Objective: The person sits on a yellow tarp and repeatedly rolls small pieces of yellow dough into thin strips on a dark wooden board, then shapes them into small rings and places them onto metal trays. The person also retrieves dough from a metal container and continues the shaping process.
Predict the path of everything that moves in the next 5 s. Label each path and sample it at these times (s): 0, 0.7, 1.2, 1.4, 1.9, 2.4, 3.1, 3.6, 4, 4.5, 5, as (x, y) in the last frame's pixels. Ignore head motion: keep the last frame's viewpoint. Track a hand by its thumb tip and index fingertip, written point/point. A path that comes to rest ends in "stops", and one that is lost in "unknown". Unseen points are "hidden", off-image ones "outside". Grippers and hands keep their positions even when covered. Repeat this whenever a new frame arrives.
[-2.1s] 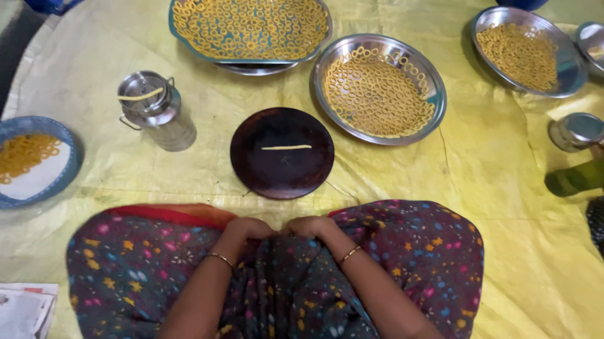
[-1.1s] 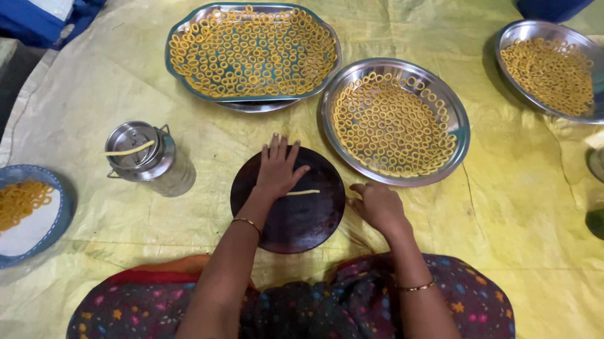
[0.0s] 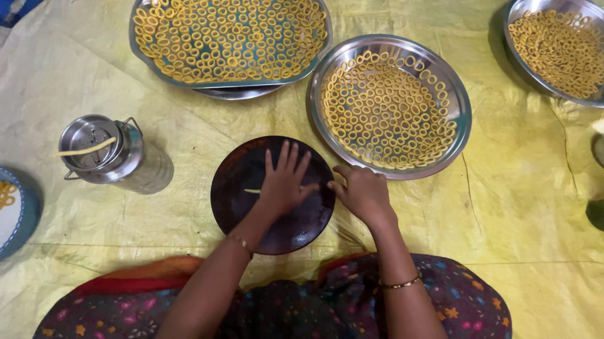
thin yellow dough strip: (272, 191) (277, 190) (276, 198) (273, 215) (280, 182) (274, 212) (279, 198) (277, 185) (276, 220) (273, 187) (275, 210)
left hand: (318, 188)/(308, 153) (323, 188)/(314, 152) (332, 187)/(317, 152) (332, 227)/(321, 187) (325, 152)/(309, 122) (331, 234)/(326, 195) (305, 218)/(297, 179) (294, 159)/(278, 128) (295, 239)/(293, 198) (308, 165)/(295, 132) (327, 229)/(324, 189)
right hand: (328, 185)/(336, 170) (354, 173)/(354, 171) (358, 166)/(360, 163) (356, 173)/(357, 161) (358, 166)/(362, 161) (339, 167)/(340, 164) (333, 171)/(336, 168) (333, 172)/(335, 169) (323, 176)/(327, 172) stops

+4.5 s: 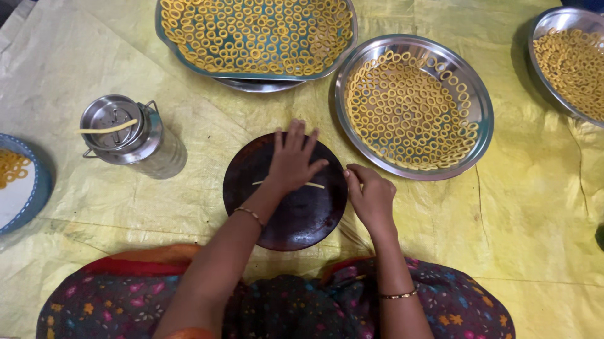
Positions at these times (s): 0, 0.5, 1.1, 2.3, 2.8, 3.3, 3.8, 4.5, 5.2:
thin yellow dough strip: (288, 182) (289, 204) (287, 204) (291, 186) (291, 204) (293, 199) (296, 202) (292, 196) (294, 204)
left hand: (326, 163)/(315, 129) (340, 228)/(340, 187) (338, 222)/(337, 182) (303, 157)/(289, 126) (288, 190)/(266, 155) (274, 216)/(245, 193) (279, 211)/(269, 193) (285, 179)/(258, 147) (308, 207)/(297, 170)
right hand: (347, 172)/(349, 169) (345, 173)/(348, 170) (347, 172)/(352, 165) (341, 180)/(349, 172) (337, 185)/(346, 176) (336, 196)/(345, 190) (331, 194)/(338, 188) (334, 188)/(342, 182) (332, 183)/(339, 176)

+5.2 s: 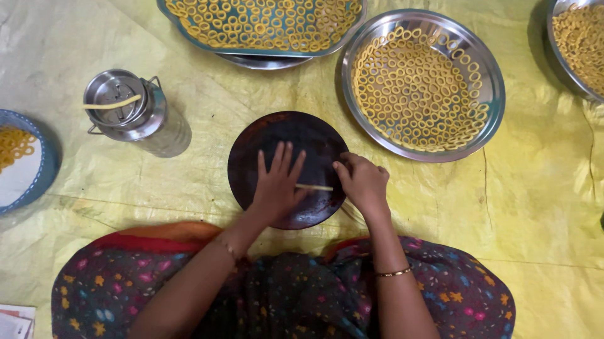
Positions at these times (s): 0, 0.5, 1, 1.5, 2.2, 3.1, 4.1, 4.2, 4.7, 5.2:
dark round wooden board: (288, 169) (288, 169) (288, 174) (297, 176) (311, 181) stops
thin yellow dough strip: (297, 186) (296, 158) (311, 170) (311, 170) (311, 170) (334, 179) (375, 186) (389, 183) (315, 192) (309, 193)
left hand: (311, 189)/(301, 151) (317, 169)/(316, 151) (291, 155)/(283, 139) (244, 180)/(248, 169) (263, 186)/(254, 167) (292, 180)/(290, 173) (362, 157)/(364, 155) (371, 155)/(374, 152) (275, 187)/(274, 176) (314, 221)/(299, 187)
right hand: (336, 165)/(343, 158) (345, 159)/(352, 154) (348, 171)/(354, 162) (356, 181)/(356, 169) (367, 188)/(377, 172) (365, 164)/(374, 155) (400, 156)/(409, 146) (404, 158)/(410, 148) (392, 161)/(399, 153) (390, 179)/(399, 162)

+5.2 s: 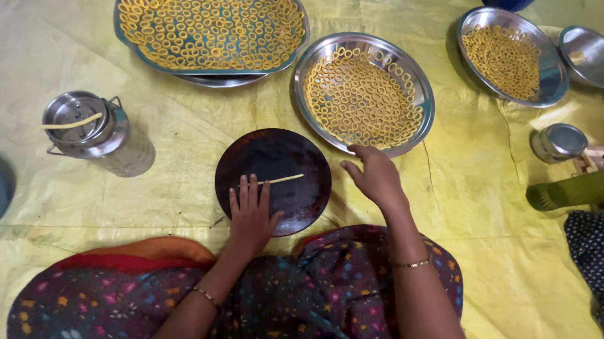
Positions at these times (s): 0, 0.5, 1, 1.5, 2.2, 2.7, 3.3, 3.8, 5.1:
thin yellow dough strip: (271, 181) (275, 172) (283, 191) (280, 176) (278, 170) (282, 193) (280, 183) (279, 172) (279, 192)
left hand: (281, 213)/(264, 182) (320, 145)/(300, 118) (333, 205)/(326, 169) (332, 170)/(321, 139) (324, 142)/(309, 114) (335, 203)/(325, 170) (325, 173)/(317, 145) (321, 159)/(314, 130) (312, 203)/(302, 168)
right hand: (343, 165)/(350, 151) (346, 137)/(353, 129) (333, 140)/(341, 130) (352, 138)/(359, 131) (342, 140)/(349, 132) (312, 159)/(317, 152) (304, 166)/(310, 158) (313, 153)/(319, 146) (320, 144)/(323, 137)

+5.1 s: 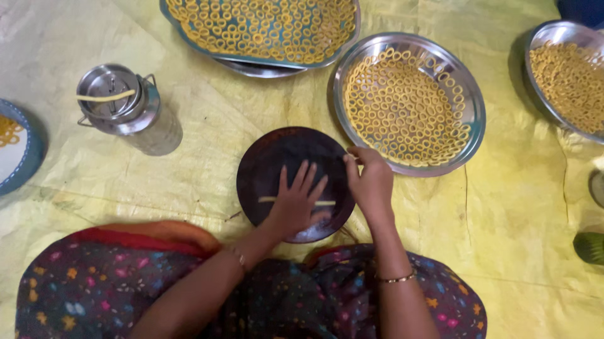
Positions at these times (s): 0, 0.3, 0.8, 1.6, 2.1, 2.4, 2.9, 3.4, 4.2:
thin yellow dough strip: (296, 201) (297, 194) (295, 203) (297, 181) (299, 183) (297, 171) (303, 187) (303, 194) (299, 192)
left hand: (329, 216)/(324, 178) (330, 191)/(320, 156) (307, 224)/(310, 186) (340, 186)/(335, 150) (344, 187)/(335, 152) (341, 160)/(331, 130) (357, 193)/(353, 162) (356, 228)/(359, 188) (343, 207)/(334, 167)

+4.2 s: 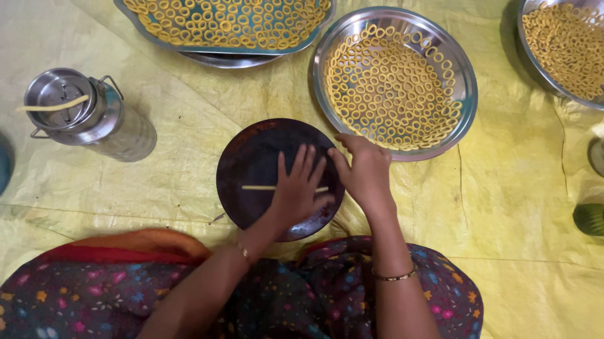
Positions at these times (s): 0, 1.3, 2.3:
thin yellow dough strip: (285, 188) (288, 178) (283, 167)
left hand: (333, 200)/(321, 159) (300, 147)/(277, 114) (246, 140)/(218, 122)
right hand: (332, 151)/(338, 138) (330, 162)/(339, 147) (329, 168)/(338, 155)

